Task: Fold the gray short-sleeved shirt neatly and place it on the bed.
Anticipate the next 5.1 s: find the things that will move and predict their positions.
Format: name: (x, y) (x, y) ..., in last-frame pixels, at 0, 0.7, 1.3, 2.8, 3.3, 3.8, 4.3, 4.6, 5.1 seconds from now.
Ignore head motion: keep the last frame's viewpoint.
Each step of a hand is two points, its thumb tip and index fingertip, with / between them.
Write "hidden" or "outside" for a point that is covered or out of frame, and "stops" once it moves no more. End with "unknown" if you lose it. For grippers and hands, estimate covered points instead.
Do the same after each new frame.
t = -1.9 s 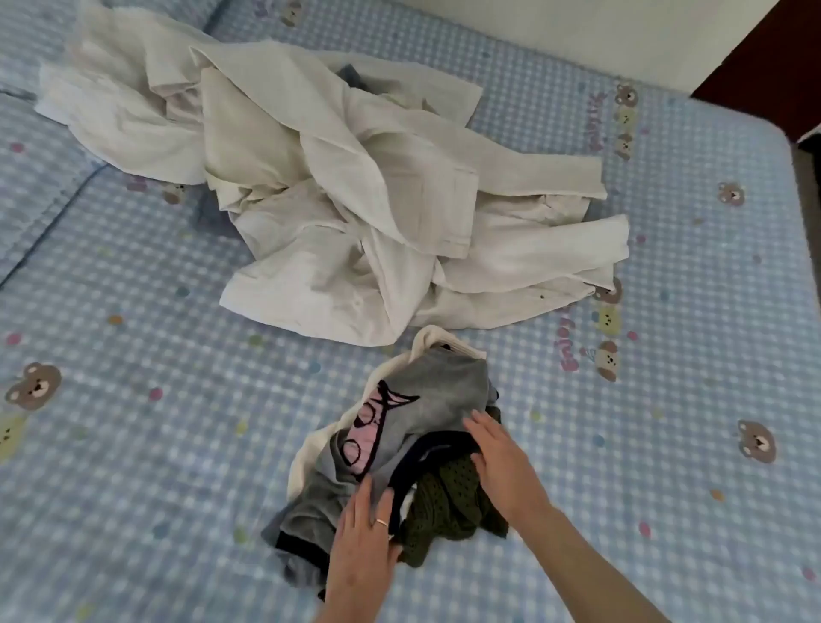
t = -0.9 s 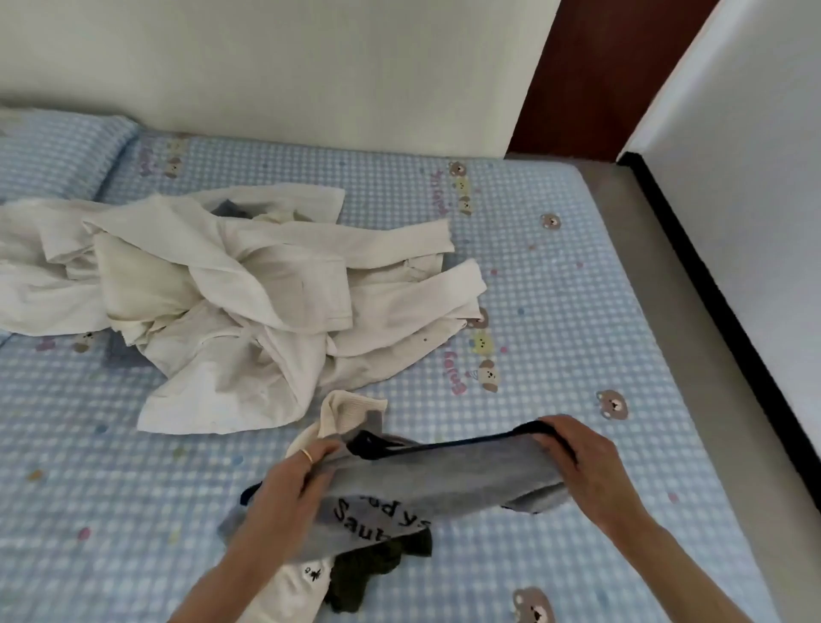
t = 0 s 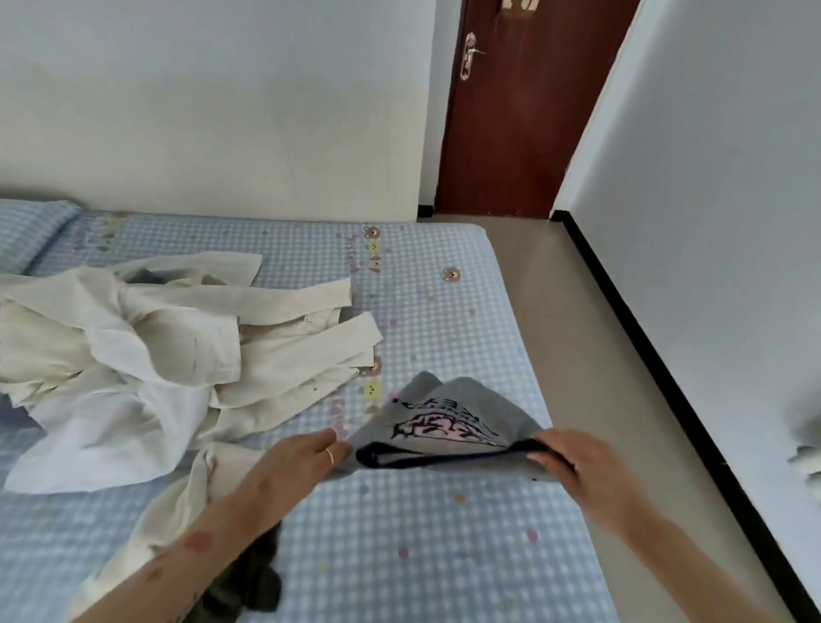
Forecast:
gray short-sleeved shirt with cat print: (443, 426) (433, 551) (437, 553) (440, 597) (452, 544) (446, 527) (443, 539) (454, 539) (485, 558)
left hand: (348, 452)/(347, 458) outside outside/(313, 614) (372, 504)/(376, 495) (402, 433)/(404, 426) (352, 416)/(356, 412) (404, 467)/(403, 448) (490, 467)/(492, 450) (545, 466)/(545, 462)
right hand: (533, 447)/(520, 444) outside outside (528, 518)/(522, 504) (533, 461)/(531, 457) (585, 467)/(581, 463) (494, 489)/(497, 470) (549, 571)/(559, 551) (584, 614)/(589, 606)

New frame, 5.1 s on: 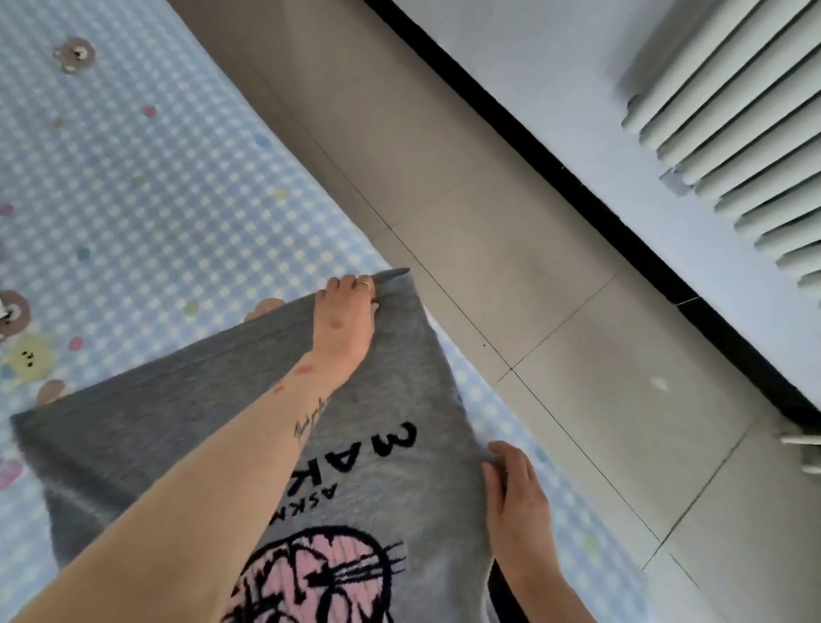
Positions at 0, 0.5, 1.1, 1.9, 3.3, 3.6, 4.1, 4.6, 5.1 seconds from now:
gray short-sleeved shirt with cat print: (333, 495) (264, 599) outside outside outside outside outside outside outside
left hand: (369, 301)/(368, 293) outside outside outside outside outside outside outside outside
right hand: (486, 463)/(488, 447) outside/(495, 567) outside outside/(80, 599) (446, 596)/(461, 577) outside outside outside outside

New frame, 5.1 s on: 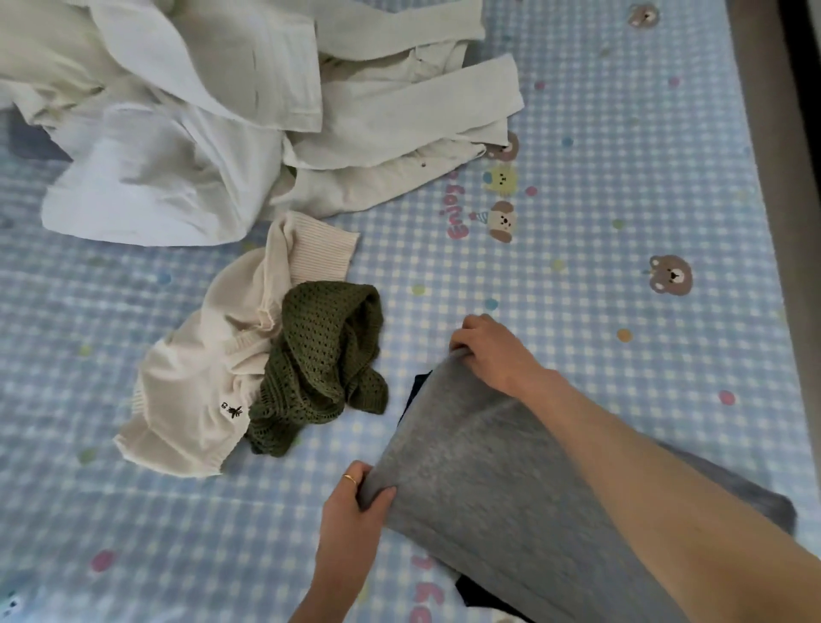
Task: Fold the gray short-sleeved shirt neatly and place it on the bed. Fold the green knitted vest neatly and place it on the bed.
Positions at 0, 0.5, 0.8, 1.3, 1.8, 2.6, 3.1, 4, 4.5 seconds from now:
gray short-sleeved shirt with cat print: (539, 501) (674, 566) (708, 593) (706, 590) (732, 556) (705, 482) (688, 478) stops
green knitted vest: (321, 360) (321, 360) (321, 360) (321, 360) (321, 360) (321, 360) (321, 360) (334, 360) (401, 449)
left hand: (391, 484)/(379, 493) (618, 615)/(613, 616) outside (594, 587)/(557, 560) (573, 510)/(575, 509) (637, 573)/(614, 496) (405, 527)/(386, 492) (288, 406)/(298, 384) (363, 404)/(378, 384)
right hand: (463, 349)/(451, 349) (661, 431)/(643, 429) (777, 498)/(769, 493) (731, 473)/(714, 442) (738, 441)/(755, 438) (771, 575)/(780, 495) (545, 436)/(533, 398) (399, 345)/(392, 347) (479, 502)/(491, 517)

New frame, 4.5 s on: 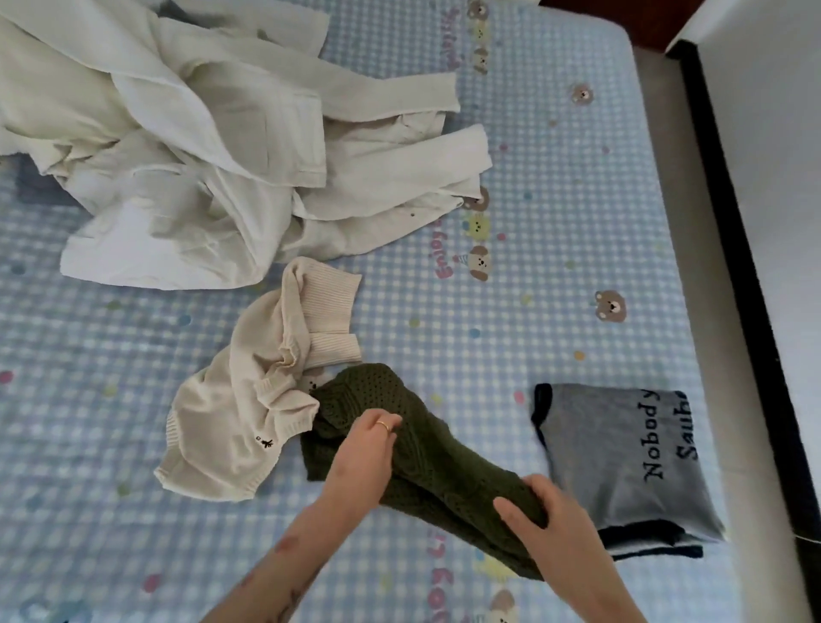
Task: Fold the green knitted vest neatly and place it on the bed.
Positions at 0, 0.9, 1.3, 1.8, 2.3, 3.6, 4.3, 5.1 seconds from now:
green knitted vest: (423, 460) (453, 495) (458, 489) (474, 462) (480, 367) (438, 457) (439, 430) (441, 431)
left hand: (392, 426)/(400, 409) (412, 430)/(414, 422) (412, 463)/(405, 454) (366, 437)/(360, 437) (295, 251)/(302, 240) (333, 606)/(355, 552) (406, 322)/(404, 316) (353, 382)/(364, 373)
right hand: (493, 493)/(502, 503) (528, 420)/(534, 417) (519, 408)/(514, 396) (584, 416)/(581, 414) (680, 275)/(678, 268) (545, 609)/(551, 613) (500, 327)/(498, 315) (527, 389)/(515, 382)

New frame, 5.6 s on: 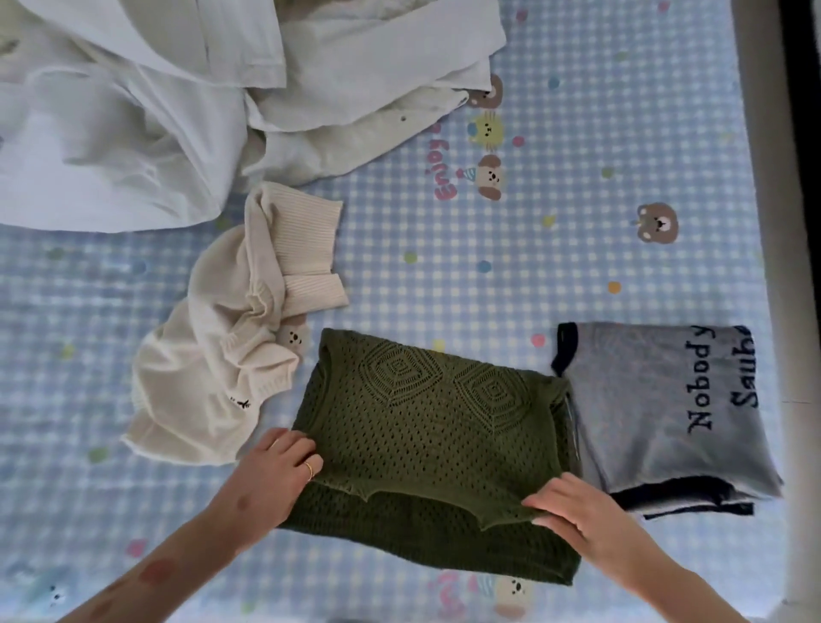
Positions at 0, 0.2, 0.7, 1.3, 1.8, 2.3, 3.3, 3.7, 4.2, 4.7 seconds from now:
green knitted vest: (432, 443) (432, 456) (407, 466) (454, 469) (495, 472) (486, 458) (735, 363) (660, 402) (657, 392) (657, 392)
left hand: (286, 508)/(309, 481) (308, 522)/(306, 521) (318, 485)/(294, 469) (382, 528)/(370, 502) (577, 596)/(558, 542) (408, 466)/(395, 453) (647, 360)/(634, 344) (604, 431)/(577, 417) (635, 412)/(604, 365) (355, 451)/(329, 410)
right hand: (531, 512)/(523, 506) (518, 557)/(508, 531) (333, 361)/(325, 333) (402, 362)/(398, 353) (591, 388)/(567, 398) (532, 392)/(540, 395) outside (743, 438)/(753, 426) (666, 390)/(672, 359) (509, 378)/(511, 336)

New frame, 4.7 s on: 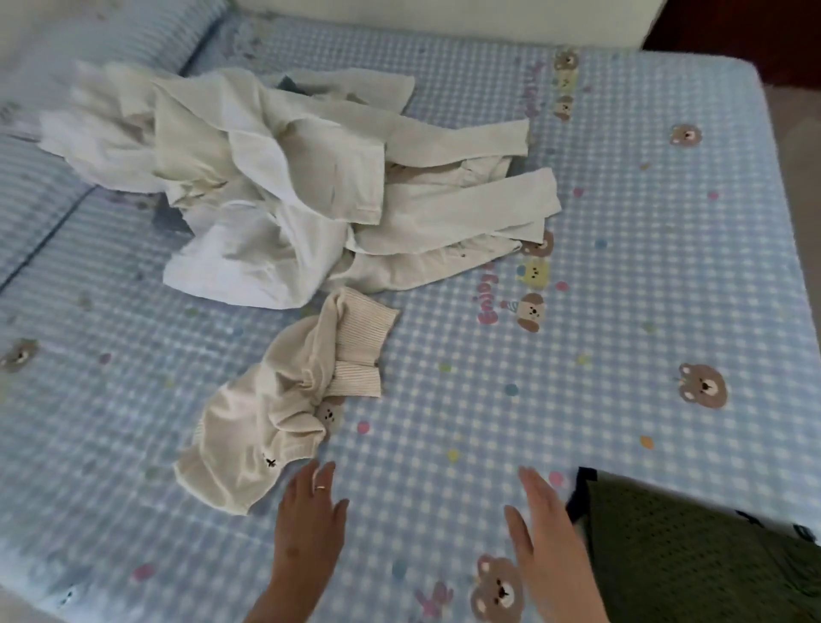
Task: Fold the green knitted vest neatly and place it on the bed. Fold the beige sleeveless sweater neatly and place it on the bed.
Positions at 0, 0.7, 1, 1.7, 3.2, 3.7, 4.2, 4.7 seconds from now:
beige sleeveless sweater: (285, 398) (280, 405) (270, 403) (201, 503) (358, 497) (351, 517) (365, 505) (377, 439)
left hand: (345, 538)/(333, 488) (203, 562)/(217, 508) (184, 459)/(203, 452) outside (233, 543)/(225, 496) (213, 621)/(211, 555) (340, 353)/(339, 324) (348, 305)/(345, 304)
right hand: (503, 503)/(513, 461) (288, 457)/(289, 439) (266, 469)/(273, 448) (358, 598)/(376, 622) outside outside (464, 394)/(473, 368) (466, 336)/(469, 334)

